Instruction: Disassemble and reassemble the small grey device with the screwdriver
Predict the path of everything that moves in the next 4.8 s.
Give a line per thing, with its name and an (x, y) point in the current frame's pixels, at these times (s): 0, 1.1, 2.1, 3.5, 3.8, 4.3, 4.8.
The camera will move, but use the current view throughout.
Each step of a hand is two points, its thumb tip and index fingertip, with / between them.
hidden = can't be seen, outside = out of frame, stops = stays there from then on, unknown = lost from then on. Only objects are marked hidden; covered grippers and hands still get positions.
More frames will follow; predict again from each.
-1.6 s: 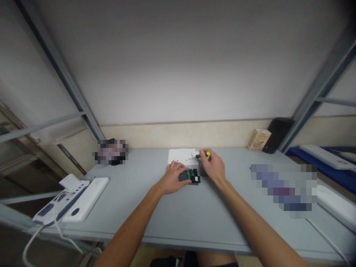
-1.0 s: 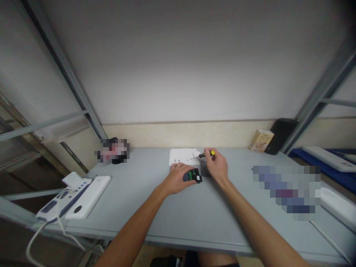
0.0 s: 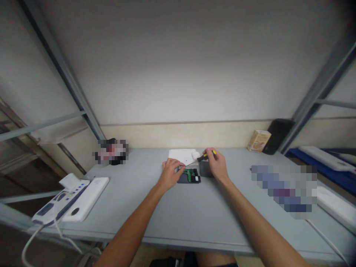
left hand: (185, 167)/(185, 168) (186, 169)/(186, 170) (194, 186)/(195, 170) stops
right hand: (207, 148)/(203, 155) (204, 150)/(203, 153) (204, 152)/(204, 151) (199, 156)/(199, 154) (199, 156)/(199, 154) (199, 156)/(199, 154) (201, 155)/(201, 153)

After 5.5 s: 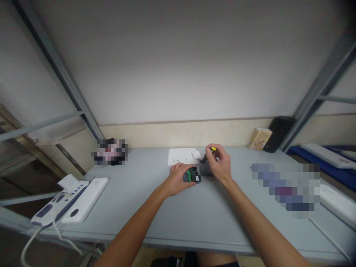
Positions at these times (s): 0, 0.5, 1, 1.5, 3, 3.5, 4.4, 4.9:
left hand: (195, 184)/(195, 167) (195, 185)/(197, 168) (194, 185)/(195, 169) (192, 175)/(192, 171) (191, 173)/(191, 174) (191, 174)/(191, 173) (192, 175)/(193, 171) (194, 184)/(194, 170)

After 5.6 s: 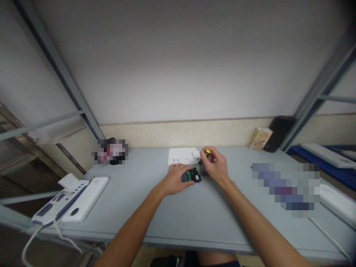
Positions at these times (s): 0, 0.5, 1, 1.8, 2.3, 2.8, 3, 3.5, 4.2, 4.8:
black screwdriver with yellow cap: (202, 159) (201, 159) (201, 155) (202, 156) (204, 155) (206, 153) (206, 153) (206, 153) (206, 152) (203, 155)
left hand: (193, 183)/(194, 171) (194, 183)/(195, 171) (194, 183)/(194, 176) (193, 182)/(193, 171) (193, 182)/(192, 170) (193, 178)/(192, 169) (192, 173)/(192, 171) stops
right hand: (201, 153)/(202, 152) (199, 153)/(198, 150) (197, 145)/(197, 147) (207, 144)/(202, 145) (210, 144)/(205, 145) (211, 143)/(208, 144) (212, 143)/(209, 144) (212, 143)/(209, 144) (211, 143)/(208, 144) (208, 145)/(204, 146)

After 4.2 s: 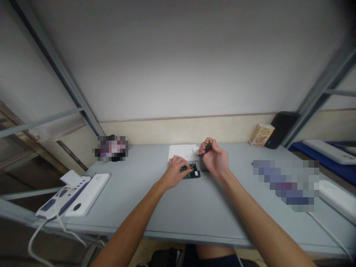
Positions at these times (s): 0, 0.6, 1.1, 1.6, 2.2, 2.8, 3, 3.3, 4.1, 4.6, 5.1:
black screwdriver with yellow cap: (206, 149) (203, 151) (202, 151) (200, 153) (197, 154) (199, 154) (199, 155) (199, 154) (196, 155) (198, 154) (200, 153)
left hand: (192, 170)/(190, 170) (192, 169)/(192, 168) (189, 167)/(190, 167) (191, 174)/(192, 168) (194, 180)/(195, 165) (193, 180)/(194, 165) (193, 179)/(195, 165) (194, 178)/(195, 166) (194, 178)/(194, 166) (194, 178)/(193, 168) (194, 173)/(192, 167)
right hand: (212, 140)/(208, 141) (208, 142)/(204, 143) (207, 143)/(203, 144) (204, 144)/(200, 145) (200, 145)/(196, 148) (198, 146)/(195, 148) (199, 145)/(195, 147) (199, 145)/(195, 148) (196, 149)/(195, 149) (196, 147)/(197, 147) (201, 144)/(201, 145)

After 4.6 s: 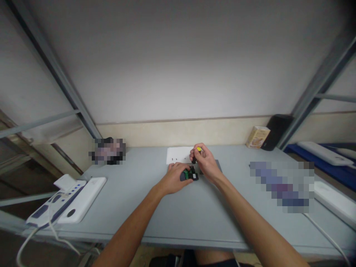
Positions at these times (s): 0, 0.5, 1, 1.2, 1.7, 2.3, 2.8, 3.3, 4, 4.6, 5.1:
black screwdriver with yellow cap: (196, 156) (198, 155) (199, 155) (200, 155) (201, 155) (200, 155) (199, 155) (199, 154) (198, 154) (199, 153) (200, 150)
left hand: (192, 181)/(192, 171) (192, 176)/(191, 170) (189, 172)/(188, 172) (189, 173)/(188, 172) (189, 173)/(187, 173) (190, 174)/(188, 173) (190, 173)/(189, 173) (191, 174)/(188, 173) (193, 176)/(189, 174) (193, 182)/(191, 166) (193, 184)/(191, 167)
right hand: (195, 150)/(195, 150) (199, 147)/(199, 147) (203, 145)/(201, 147) (203, 145)/(202, 147) (203, 144)/(203, 146) (202, 145)/(200, 147) (202, 145)/(199, 147) (205, 144)/(198, 143) (202, 146)/(197, 142) (204, 144)/(200, 142) (206, 143)/(201, 141)

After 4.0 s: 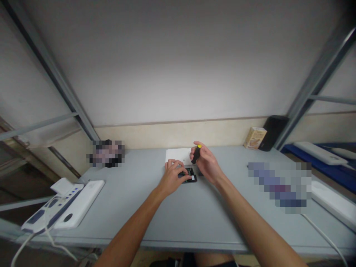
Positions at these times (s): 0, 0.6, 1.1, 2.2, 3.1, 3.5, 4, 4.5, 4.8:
black screwdriver with yellow cap: (196, 155) (198, 154) (199, 152) (196, 153) (193, 155) (192, 156) (190, 157) stops
left hand: (191, 177)/(188, 175) (192, 184)/(189, 168) (192, 185)/(190, 168) (193, 184)/(189, 169) (194, 184)/(190, 168) (194, 183)/(190, 167) (194, 184)/(190, 166) (193, 184)/(189, 174) (193, 184)/(189, 174)
right hand: (200, 147)/(195, 143) (202, 146)/(198, 143) (204, 144)/(200, 142) (199, 146)/(195, 145) (196, 149)/(191, 148) (194, 150)/(190, 149) (191, 153)/(186, 152) stops

